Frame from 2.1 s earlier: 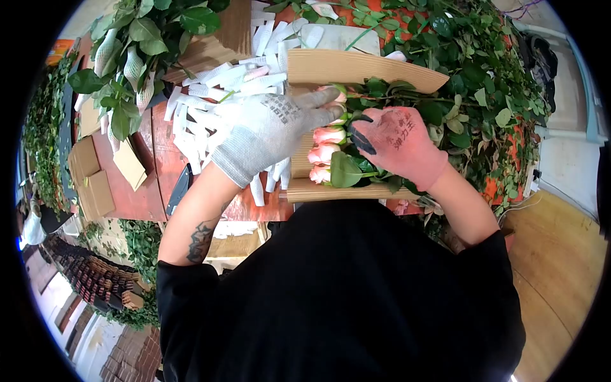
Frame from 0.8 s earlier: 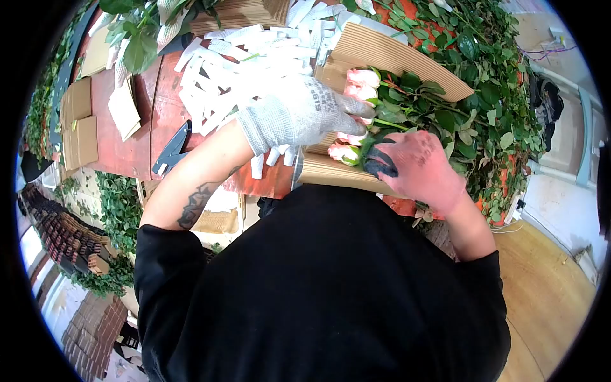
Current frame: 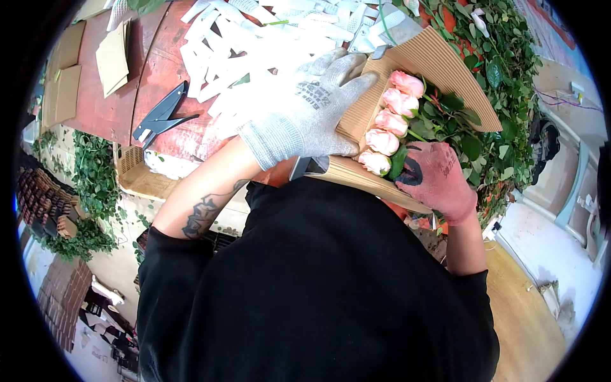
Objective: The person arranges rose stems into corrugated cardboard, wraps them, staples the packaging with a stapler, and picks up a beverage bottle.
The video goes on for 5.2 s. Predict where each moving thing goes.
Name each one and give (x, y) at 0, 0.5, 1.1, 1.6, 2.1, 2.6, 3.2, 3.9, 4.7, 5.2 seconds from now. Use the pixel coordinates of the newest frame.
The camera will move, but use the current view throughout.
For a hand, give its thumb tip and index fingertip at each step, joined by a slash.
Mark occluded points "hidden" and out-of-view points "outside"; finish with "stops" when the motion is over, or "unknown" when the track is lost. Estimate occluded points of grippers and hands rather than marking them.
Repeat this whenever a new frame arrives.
bunch of pink roses: (432, 126) (430, 128) (433, 131) (472, 173) stops
corrugated cardboard wrapper: (425, 65) (427, 66) (416, 62) (416, 62) (416, 62) (416, 62) (428, 76) (438, 136) (419, 138) (381, 131)
small flat cardboard sheet: (113, 61) (113, 61) (113, 61) (113, 61) (101, 55) (431, 202) (416, 142) (404, 157) hidden hidden
left hand: (350, 138)/(376, 74) (354, 142)/(386, 81) (367, 131)/(398, 137) (194, 72)/(180, 54) (113, 70)/(81, 81) (326, 280)/(380, 204) (398, 176)/(416, 157) (381, 176)/(433, 128) (428, 143)/(422, 129) (422, 120)/(417, 112)
right hand: (397, 183)/(407, 160) (399, 182)/(404, 157) (414, 194)/(423, 162) (437, 240)/(456, 214) (417, 238)/(442, 210) (449, 225)/(445, 194) (445, 142)/(464, 122) (414, 234)/(431, 209) (471, 193)/(473, 178) (412, 127)/(431, 105)

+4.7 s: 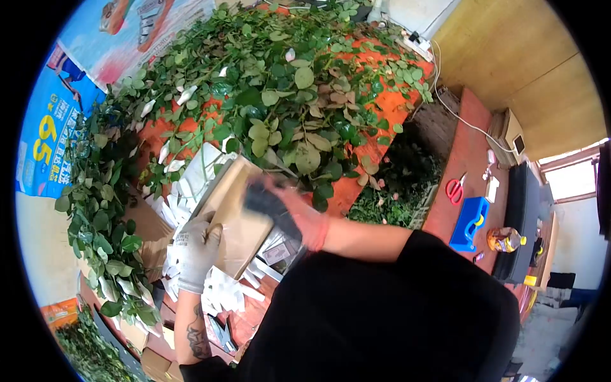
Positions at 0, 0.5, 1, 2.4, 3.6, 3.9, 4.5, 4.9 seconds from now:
corrugated cardboard wrapper: (234, 215) (239, 231) (238, 233) (233, 234) (230, 206) (230, 206) (233, 231) (227, 239)
black plier stapler: (223, 334) (223, 334) (223, 334) (223, 336) (205, 313) (190, 295) (167, 255) (169, 245)
left hand: (220, 229)/(215, 228) (213, 225)/(210, 227) (208, 236)/(199, 232) (237, 337)/(217, 336) (185, 326)/(205, 304) (173, 335)/(155, 305) (170, 268)/(150, 257) (170, 261)/(150, 243)
right hand: (254, 189)/(248, 181) (232, 214)/(218, 197) (231, 231)/(231, 218) (216, 224)/(197, 205) (221, 286)/(190, 282) (213, 282)/(174, 266) (224, 230)/(214, 221) (219, 236)/(214, 228)

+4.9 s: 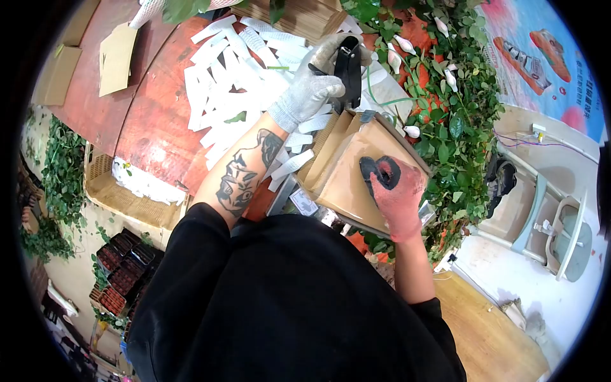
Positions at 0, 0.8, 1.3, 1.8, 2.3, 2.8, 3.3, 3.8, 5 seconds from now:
corrugated cardboard wrapper: (355, 172) (357, 173) (355, 174) (360, 178) (452, 231) (399, 205) (401, 204) (398, 201) (395, 202)
black plier stapler: (347, 72) (274, 159) (278, 154) (278, 136) (384, 217) (420, 202) (401, 189) (415, 195) hidden
left hand: (346, 89)/(356, 37) (271, 222)/(248, 122) (284, 227)/(253, 132) (281, 188)/(265, 128) (398, 276)/(429, 275) (408, 178)/(399, 165) (411, 178)/(402, 165) (412, 181)/(402, 168) (332, 276)/(355, 247)
right hand: (370, 171)/(382, 166) (368, 169)/(380, 159) (368, 168)/(379, 164) (366, 176)/(380, 162) (429, 289)/(421, 246) (444, 244)/(447, 214) (434, 232)/(432, 202) (443, 237)/(453, 218) (329, 351)/(323, 349)

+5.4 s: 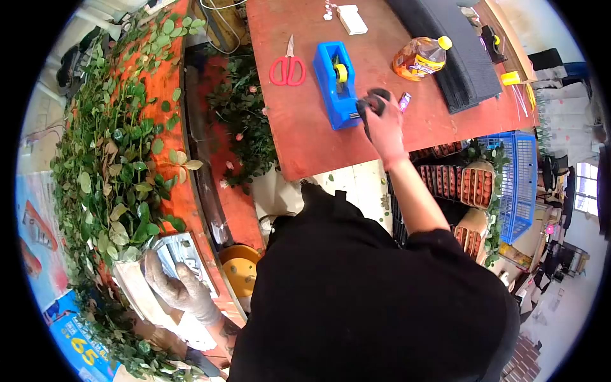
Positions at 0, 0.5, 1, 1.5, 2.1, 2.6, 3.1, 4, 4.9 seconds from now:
bunch of pink roses: (122, 224) (122, 224) (108, 214) (116, 213) (121, 226) (121, 226) (121, 226) (124, 221) (121, 231)
corrugated cardboard wrapper: (138, 291) (138, 291) (146, 302) (143, 292) (138, 292) (138, 292) (138, 292) (156, 283) (149, 286)
strip of clear tape: hidden hidden hidden hidden (352, 102) (374, 177) (328, 170) (142, 258) (130, 263)
left hand: (178, 265)/(149, 254) (168, 307)/(148, 303) (165, 318)/(152, 318) (138, 303)/(134, 301) (262, 187)/(262, 168) (361, 122)/(364, 129) (275, 148)/(286, 151) (115, 256)/(122, 256) (157, 326)/(158, 314)
right hand: (357, 105)/(357, 107) (369, 129)/(373, 125) (136, 306)/(130, 299) (124, 275)/(113, 265) (355, 97)/(353, 100) (389, 229)/(386, 225) (394, 196)/(382, 176) (162, 264)/(158, 252) (142, 263)/(139, 257)

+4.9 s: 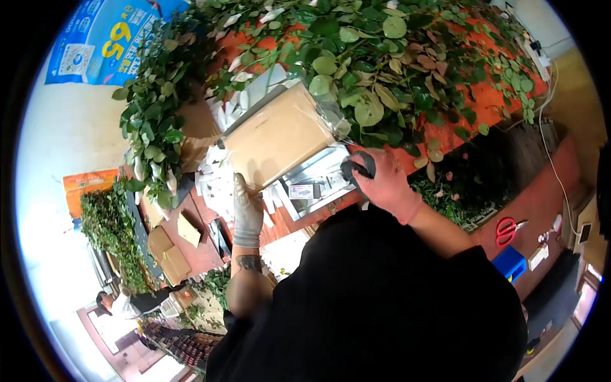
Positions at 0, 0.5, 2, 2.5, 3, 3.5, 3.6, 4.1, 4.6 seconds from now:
bunch of pink roses: (348, 95) (367, 88) (367, 75) stops
corrugated cardboard wrapper: (277, 137) (280, 128) (292, 139) stops
beverage bottle with yellow cap: (514, 316) (514, 316) (514, 316) (514, 316) (511, 341) (444, 339) (441, 333) (442, 302) (461, 314)
strip of clear tape: (336, 141) (350, 141) hidden hidden hidden hidden hidden hidden hidden
left hand: (240, 176)/(250, 164) (339, 143)/(331, 131) (297, 242)/(308, 226) (408, 291)/(414, 276) (460, 333)/(492, 311) (432, 357)/(473, 353) (428, 352)/(471, 347) (422, 324)/(469, 304) (442, 335)/(486, 316)
right hand: (349, 168)/(354, 159) (367, 170)/(371, 159) (371, 213)/(381, 198) (513, 339)/(515, 348) (519, 350)/(521, 353) outside outside (453, 363)/(461, 350) (460, 379)/(475, 374)

